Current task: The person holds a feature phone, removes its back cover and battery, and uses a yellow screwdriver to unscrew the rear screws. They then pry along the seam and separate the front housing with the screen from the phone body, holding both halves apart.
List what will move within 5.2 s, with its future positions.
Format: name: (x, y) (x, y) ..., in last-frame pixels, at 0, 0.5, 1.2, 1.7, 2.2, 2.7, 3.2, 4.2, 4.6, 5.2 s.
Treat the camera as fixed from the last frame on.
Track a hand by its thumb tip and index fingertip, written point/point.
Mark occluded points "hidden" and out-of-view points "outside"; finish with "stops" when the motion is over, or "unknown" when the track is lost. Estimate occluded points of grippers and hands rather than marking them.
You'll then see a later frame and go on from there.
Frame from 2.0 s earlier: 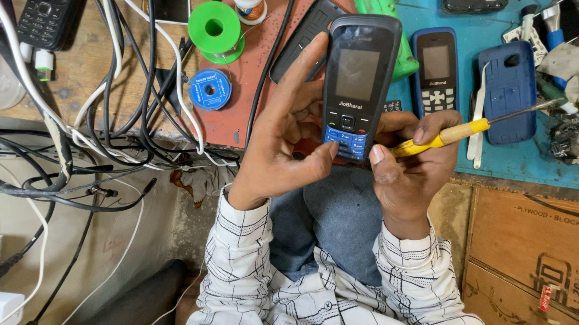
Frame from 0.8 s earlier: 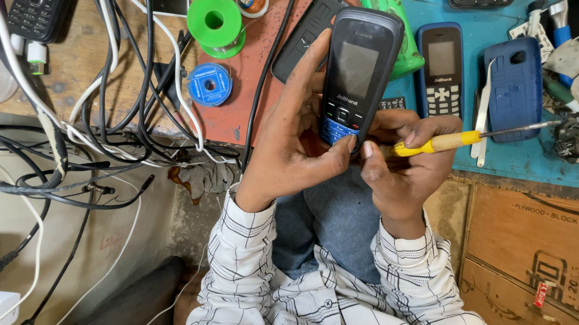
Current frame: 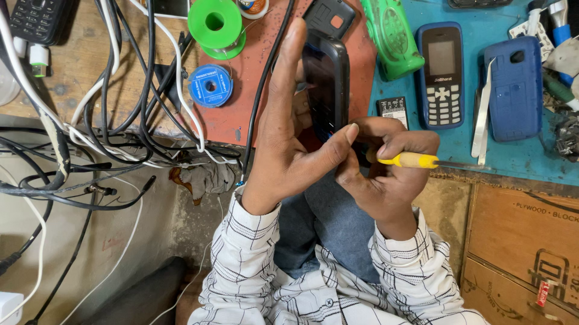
black feature phone body: (333, 90) (324, 87) (324, 82) (360, 99) (331, 100) (320, 107) (319, 106) (309, 75) stops
black phone front housing with keypad: (325, 90) (316, 87) (319, 82) (360, 99) (335, 98) (323, 105) (323, 104) (318, 73) (316, 72) (315, 77)
yellow screwdriver: (420, 161) (418, 165) (405, 182) (509, 148) (422, 142) (405, 145) (400, 143) (430, 120) (418, 111) (407, 119)
left hand: (353, 126)/(297, 37) (344, 118)/(292, 31) (340, 106)/(285, 19) (359, 144)/(283, 38) (366, 166)/(262, 73) (373, 163)/(260, 83) (361, 170)/(291, 86) (339, 140)/(261, 42) (335, 140)/(264, 19) (314, 121)/(274, 21)
right hand: (342, 157)/(390, 149) (342, 159)/(389, 147) (336, 155)/(382, 152) (424, 151)/(463, 149) (395, 155)/(398, 147) (387, 159)/(385, 147) (373, 164)/(372, 151) (354, 140)/(392, 129) (347, 154)/(384, 124) (337, 156)/(375, 128)

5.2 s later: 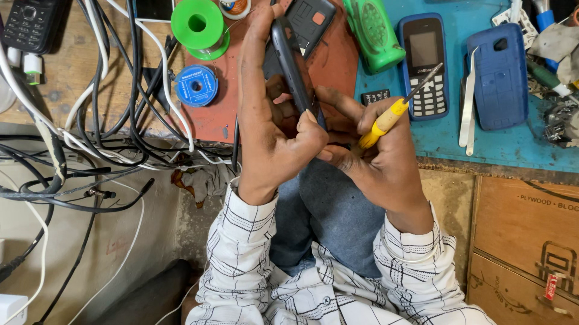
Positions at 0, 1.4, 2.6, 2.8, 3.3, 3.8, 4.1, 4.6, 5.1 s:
black feature phone body: (295, 74) (299, 74) (289, 76) (287, 86) (288, 86) (280, 85) (283, 85) (309, 115) (331, 109)
black phone front housing with keypad: (301, 74) (319, 74) (296, 76) (292, 85) (294, 85) (287, 84) (290, 84) (317, 114) (337, 109)
yellow screwdriver: (394, 112) (415, 128) (400, 151) (398, 165) (393, 167) (479, 89) (483, 67) (452, 78) (452, 78)
left hand: (303, 118)/(257, 21) (325, 117)/(260, 26) (312, 148)/(246, 28) (311, 149)/(251, 29) (311, 151)/(250, 35) (303, 145)/(243, 39) (306, 146)/(251, 40) (305, 180)/(300, 57) (308, 179)/(322, 77)
right hand: (327, 152)/(364, 122) (343, 135)/(379, 139) (329, 156)/(367, 146) (326, 158)/(368, 151) (325, 154)/(370, 150) (467, 121)/(480, 90) (479, 98)/(505, 57) (307, 196)/(354, 51) (312, 174)/(356, 42)

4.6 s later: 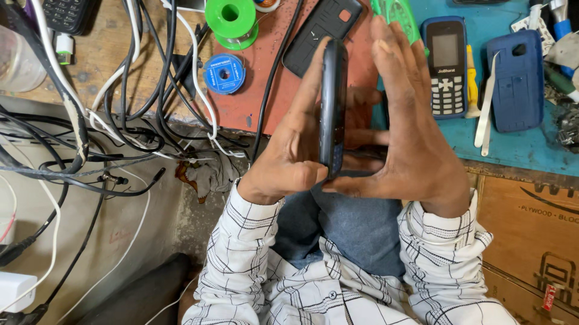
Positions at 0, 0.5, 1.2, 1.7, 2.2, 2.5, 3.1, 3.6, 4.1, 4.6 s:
black feature phone body: (330, 108) (351, 105) (325, 116) (325, 115) (329, 108) (333, 106) (306, 71) (301, 93) (311, 108) (298, 97)
black phone front housing with keypad: (338, 108) (356, 105) (333, 118) (333, 117) (344, 104) (349, 104) (319, 70) (316, 92) (337, 98) (399, 61)
left hand: (325, 170)/(323, 53) (324, 172)/(343, 74) (321, 125)/(316, 84) (330, 73)/(330, 66) (334, 98)/(340, 53) (337, 97)/(343, 50) (304, 89)/(281, 25) (289, 85)/(295, 31) (304, 81)/(317, 35) (253, 69)/(318, 60)
right hand: (322, 189)/(380, 47) (326, 169)/(382, 39) (319, 188)/(349, 56) (310, 173)/(355, 54) (315, 166)/(371, 52) (323, 163)/(374, 48) (311, 127)/(354, 52) (313, 140)/(330, 44) (340, 148)/(349, 50) (407, 75)/(409, 31)

